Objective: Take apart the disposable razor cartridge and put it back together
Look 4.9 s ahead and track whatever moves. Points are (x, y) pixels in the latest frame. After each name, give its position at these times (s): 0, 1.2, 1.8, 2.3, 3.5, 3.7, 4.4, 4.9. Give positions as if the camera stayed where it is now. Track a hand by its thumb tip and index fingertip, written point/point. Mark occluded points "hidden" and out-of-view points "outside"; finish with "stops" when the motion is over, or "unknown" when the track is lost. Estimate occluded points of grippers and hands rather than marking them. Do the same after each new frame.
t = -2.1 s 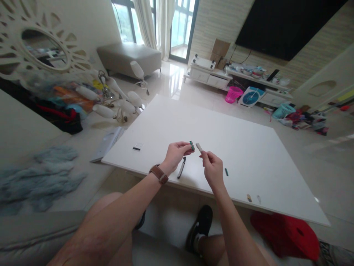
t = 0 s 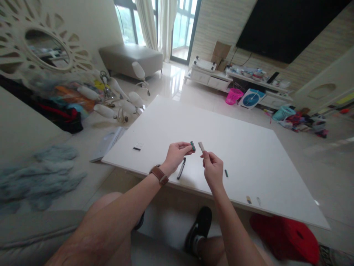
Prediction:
white toothbrush with dark bristles: (204, 153) (216, 158) (204, 154) (198, 156) stops
right hand: (201, 152)/(198, 160) (222, 148)/(215, 162) (202, 152)/(201, 164) (200, 153)/(199, 165) stops

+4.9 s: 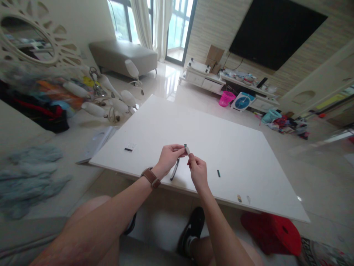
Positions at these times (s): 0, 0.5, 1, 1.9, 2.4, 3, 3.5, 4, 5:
green razor cartridge: (186, 148) (187, 149) (189, 153) (189, 154) (190, 156) (189, 154) (191, 158) (185, 152) (186, 148)
white toothbrush with dark bristles: (191, 157) (193, 156) (194, 158) (198, 156) (198, 157) (197, 166) (201, 160) (202, 163) (181, 168)
left hand: (189, 148)/(187, 150) (189, 149)/(188, 150) (192, 153)/(191, 153) (191, 153)/(191, 154) (190, 155)/(191, 155) (190, 154)/(190, 154) (192, 158)/(193, 158) (186, 152)/(186, 152) (187, 149)/(186, 149)
right hand: (191, 153)/(189, 165) (193, 153)/(191, 165) (195, 152)/(193, 164) (197, 153)/(198, 164) (198, 154)/(199, 165) (195, 161)/(200, 173) (202, 155)/(204, 166) (203, 164)/(203, 166) (179, 168)/(183, 174)

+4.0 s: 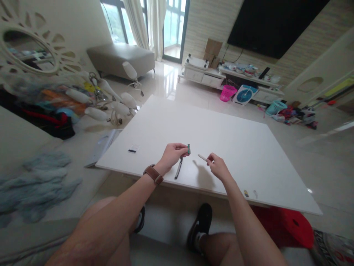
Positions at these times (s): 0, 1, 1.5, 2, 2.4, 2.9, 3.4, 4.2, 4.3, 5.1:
green razor cartridge: (189, 149) (189, 145) (194, 151) (189, 146) (178, 136) (183, 140) (181, 136) (181, 136) (181, 135) (175, 132)
white toothbrush with dark bristles: (206, 160) (186, 166) (170, 164) (155, 162) (202, 155) (177, 167) (205, 160) (181, 199) (183, 181) (187, 158)
left hand: (190, 149)/(189, 149) (190, 146)/(189, 146) (193, 151)/(193, 151) (188, 145)/(188, 146) (177, 136)/(177, 137) (183, 140)/(182, 140) (182, 136)/(181, 136) (181, 137)/(180, 137) (181, 137)/(180, 136) (176, 134)/(174, 133)
right hand: (207, 161)/(207, 162) (183, 166)/(188, 172) unknown

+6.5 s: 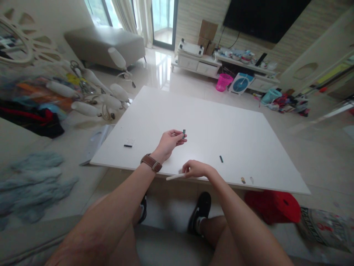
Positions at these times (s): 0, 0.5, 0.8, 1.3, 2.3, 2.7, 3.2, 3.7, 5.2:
green razor cartridge: (184, 134) (196, 144) (212, 148) (228, 167) (224, 167) stops
white toothbrush with dark bristles: (180, 176) (218, 142) (230, 142) (242, 160) (230, 180) (221, 184) (210, 179) (186, 175) outside
black and silver razor handle: hidden (158, 158) (158, 158) (158, 158) (162, 171) (163, 175) (156, 177) (124, 181) (108, 197)
left hand: (183, 134)/(182, 135) (197, 146)/(195, 146) (200, 154)/(199, 152) (181, 150)/(189, 148) unknown
right hand: (186, 177)/(183, 176) (204, 144)/(200, 142) (215, 148)/(216, 148) (230, 166)/(232, 169) (235, 186)/(233, 188) (222, 193)/(224, 187) (215, 188)/(211, 184) (189, 187)/(185, 181) outside/(67, 223)

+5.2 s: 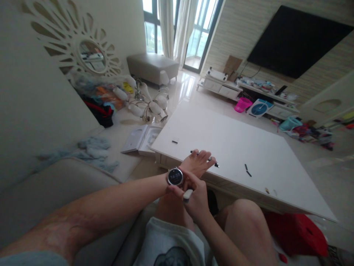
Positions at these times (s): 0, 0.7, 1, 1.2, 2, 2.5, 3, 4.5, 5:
white toothbrush with dark bristles: (188, 195) (196, 219) (198, 220) (202, 218) (193, 214) (198, 220) (191, 219) (241, 204) (190, 182)
black and silver razor handle: (205, 158) (210, 165) (210, 168) (210, 168) (210, 169) (210, 170) (210, 170) (209, 171) (206, 171)
left hand: (204, 163)/(212, 159) (211, 171)/(215, 167) (211, 172)/(215, 170) (212, 173)/(216, 170) (211, 173)/(214, 172) (211, 174)/(214, 173) (212, 175)/(215, 173) (212, 179)/(215, 175) (208, 180)/(213, 180)
right hand: (170, 186)/(177, 170) (179, 199)/(183, 184) (181, 196)/(185, 184) (184, 196)/(187, 184) (184, 195)/(181, 179) (186, 195)/(184, 185) (181, 199)/(180, 187) (224, 184)/(206, 172) (169, 182)/(171, 164)

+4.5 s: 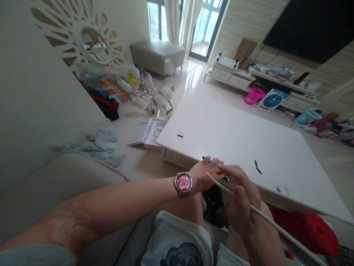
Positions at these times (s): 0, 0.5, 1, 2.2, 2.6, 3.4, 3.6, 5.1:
white toothbrush with dark bristles: (257, 212) (197, 182) (223, 151) (223, 149) (221, 149) (221, 149) (222, 150) (219, 151)
black and silver razor handle: (216, 168) (213, 168) (210, 168) (208, 154) (207, 155) stops
left hand: (219, 176)/(222, 172) (215, 177)/(220, 177) (213, 174)/(215, 173) (207, 156)/(210, 159) (207, 158)/(209, 161) (212, 156)/(210, 160) (213, 157)/(211, 161) (215, 156)/(208, 168)
right hand: (237, 187)/(216, 171) (174, 181)/(176, 162) (212, 141)/(204, 140) (215, 147)/(212, 149) (212, 151)/(209, 152) (214, 149)/(207, 150) (215, 150)/(209, 151) (213, 152)/(210, 153)

